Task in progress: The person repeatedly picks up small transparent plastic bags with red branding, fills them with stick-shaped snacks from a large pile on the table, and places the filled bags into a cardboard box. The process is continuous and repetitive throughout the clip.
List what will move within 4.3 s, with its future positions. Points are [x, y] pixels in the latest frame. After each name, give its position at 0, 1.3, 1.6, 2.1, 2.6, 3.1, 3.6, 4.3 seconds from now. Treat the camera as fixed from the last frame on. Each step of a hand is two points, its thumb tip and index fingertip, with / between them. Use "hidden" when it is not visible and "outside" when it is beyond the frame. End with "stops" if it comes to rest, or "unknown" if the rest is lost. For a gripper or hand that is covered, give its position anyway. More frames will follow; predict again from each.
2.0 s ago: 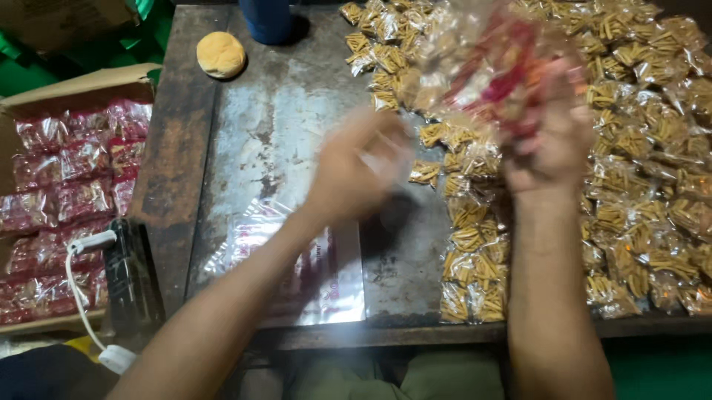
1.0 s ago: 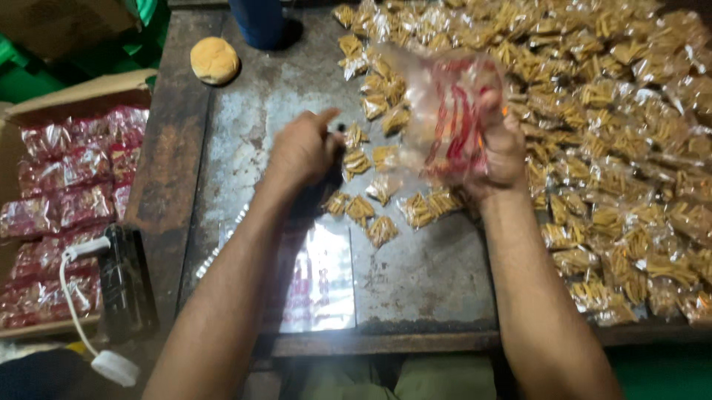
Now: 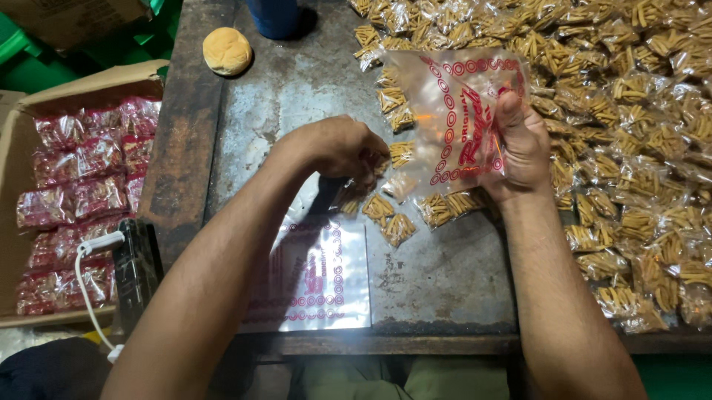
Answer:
clear plastic bag with red print: [458, 118] [444, 126] [441, 127] [441, 129] [436, 129] [437, 129] [441, 130] [421, 183]
bunch of small snack stick packets: [365, 172] [347, 168] [350, 164] [341, 196] [356, 194] [362, 186] [344, 181] [305, 142]
left hand: [370, 180]/[383, 164] [345, 179]/[355, 152] [354, 171]/[347, 146] [335, 205]/[342, 192] [350, 204]/[367, 179] [351, 209]/[371, 183] [336, 197]/[344, 174] [324, 161]/[309, 134]
right hand: [502, 81]/[479, 84] [485, 103]/[478, 127] [481, 100]/[476, 129] [478, 103]/[472, 134] [477, 103]/[473, 131] [478, 103]/[473, 131] [477, 98]/[468, 124] [449, 155]/[460, 172]

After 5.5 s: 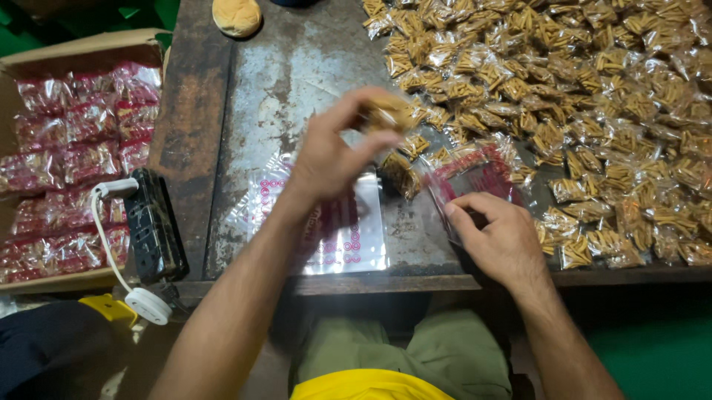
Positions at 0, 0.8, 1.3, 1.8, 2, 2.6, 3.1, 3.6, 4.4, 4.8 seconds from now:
clear plastic bag with red print: [476, 180] [484, 190] [500, 189] [517, 197] stops
bunch of small snack stick packets: [387, 114] [417, 189] [383, 184] [390, 185] [390, 182] [405, 211] [403, 214] [409, 207] [420, 213] [409, 213]
left hand: [405, 143]/[394, 101] [424, 206]/[419, 174] [392, 202]/[382, 174] [399, 202]/[390, 175] [397, 201]/[389, 171] [416, 229]/[400, 204] [415, 234]/[401, 204] [418, 234]/[399, 174] [423, 232]/[420, 194] [423, 237]/[415, 194]
right hand: [451, 208]/[447, 208] [458, 197]/[453, 202] [448, 211]/[450, 203] [437, 223]/[431, 195] [431, 211]/[427, 199] [422, 216]/[427, 213] [427, 207]/[427, 182] [424, 210]/[411, 183] [440, 205]/[419, 186] [430, 213]/[409, 182]

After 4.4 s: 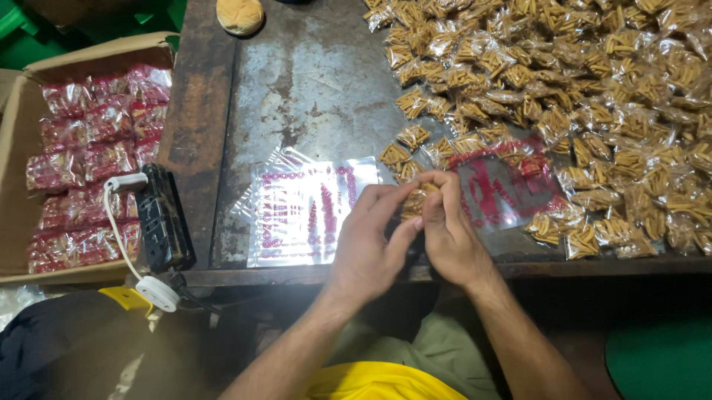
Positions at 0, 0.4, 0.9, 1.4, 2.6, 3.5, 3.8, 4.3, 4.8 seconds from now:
bunch of small snack stick packets: [416, 201] [405, 200] [421, 202] [413, 200] [408, 205] [408, 210] [410, 214] [411, 223] [373, 153]
left hand: [419, 219]/[415, 181] [418, 223]/[412, 183] [428, 217]/[423, 180] [421, 218]/[419, 176] [413, 219]/[406, 170] [417, 225]/[409, 185] [415, 234]/[413, 196] [420, 244]/[419, 215] [388, 171]/[372, 141]
right hand: [436, 192]/[418, 175] [424, 200]/[405, 170] [453, 172]/[418, 159] [429, 186]/[415, 159] [419, 218]/[407, 185] [408, 231]/[406, 187] [416, 238]/[413, 194] [427, 249]/[423, 203] [429, 206]/[448, 197]

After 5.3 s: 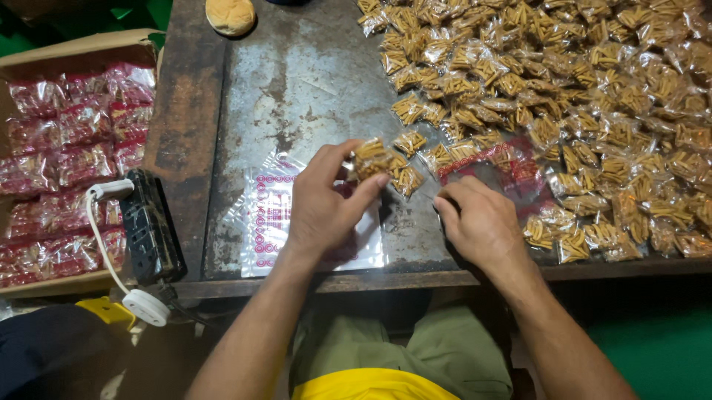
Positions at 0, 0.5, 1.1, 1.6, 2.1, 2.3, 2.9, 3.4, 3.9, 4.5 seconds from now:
clear plastic bag with red print: [497, 174] [470, 188] [498, 185] [502, 179] [532, 183] [523, 182] [483, 211] [485, 218] [497, 225] [503, 228]
bunch of small snack stick packets: [372, 160] [409, 188] [433, 213] hidden hidden hidden [461, 210] [465, 217] [471, 216] [471, 235]
left hand: [385, 178]/[362, 142] [420, 214]/[409, 167] [440, 228]/[436, 196] [439, 222]/[443, 190] [450, 210]/[455, 163] [441, 218]/[443, 191] [450, 227]/[451, 191] [456, 239]/[459, 198] [455, 239]/[455, 207] [461, 250]/[465, 220]
right hand: [435, 203]/[441, 202] [452, 199]/[446, 197] [452, 199]/[446, 203] [436, 207]/[435, 207] [432, 231]/[431, 232] [437, 238]/[437, 243] [499, 207]/[486, 172] [493, 228]/[481, 191] [502, 232]/[490, 210] [496, 248]/[481, 197]

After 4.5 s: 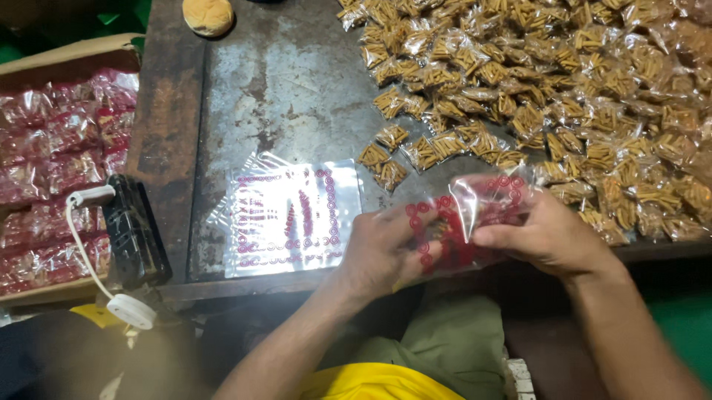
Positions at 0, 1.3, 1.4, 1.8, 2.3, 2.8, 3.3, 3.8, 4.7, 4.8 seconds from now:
clear plastic bag with red print: [465, 220] [465, 238] [467, 241] [472, 238] [470, 232] [466, 231] [476, 235] [480, 230] [455, 229] [445, 232]
bunch of small snack stick packets: [451, 228] [454, 249] [459, 252] [459, 249] [464, 250] [471, 231] hidden hidden [474, 232] [472, 234]
left hand: [441, 244]/[444, 213] [459, 264]/[462, 234] [454, 266]/[459, 236] [452, 264]/[456, 233] [472, 270]/[467, 238] [466, 259]/[460, 225] [484, 262]/[471, 231] [488, 249]/[475, 230] [449, 246]/[454, 226] [440, 242]/[447, 220]
right hand: [478, 241]/[464, 190] [487, 222]/[485, 210] [498, 223]/[489, 207] [515, 217]/[503, 203] [483, 252]/[477, 202] [481, 250]/[478, 195] [495, 233]/[459, 204] [494, 219]/[467, 226] [488, 197]/[447, 227] [489, 197]/[445, 224]

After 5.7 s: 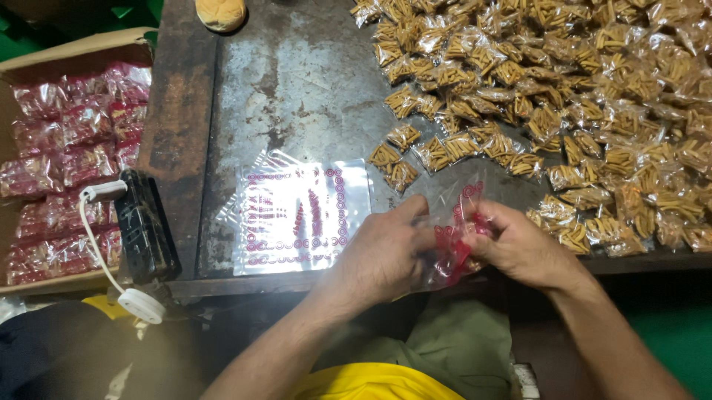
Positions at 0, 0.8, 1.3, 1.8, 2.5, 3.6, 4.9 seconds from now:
clear plastic bag with red print: [454, 233] [442, 194] [486, 67] [498, 75] [483, 82] [471, 87] [482, 84]
bunch of small snack stick packets: [472, 247] [465, 204] [506, 96] [515, 105] [503, 112] [493, 112] [501, 109]
small snack stick packet: [400, 176] [400, 173] [399, 172] [392, 184] [375, 143] [381, 172] [442, 170]
small snack stick packet: [384, 157] [384, 157] [384, 157] [384, 157] [384, 157] [391, 166] [441, 177]
left hand: [435, 253]/[435, 256] [417, 203]/[431, 165] [397, 174]/[414, 149] [400, 186]/[408, 176] [395, 146]/[387, 121] [394, 175]/[393, 132] [454, 169]/[441, 148]
right hand: [459, 233]/[448, 223] [474, 178]/[455, 177] [551, 41]/[498, 41] [557, 53]/[510, 63] [547, 55]/[498, 61] [529, 61]/[486, 63] [539, 50]/[498, 66]

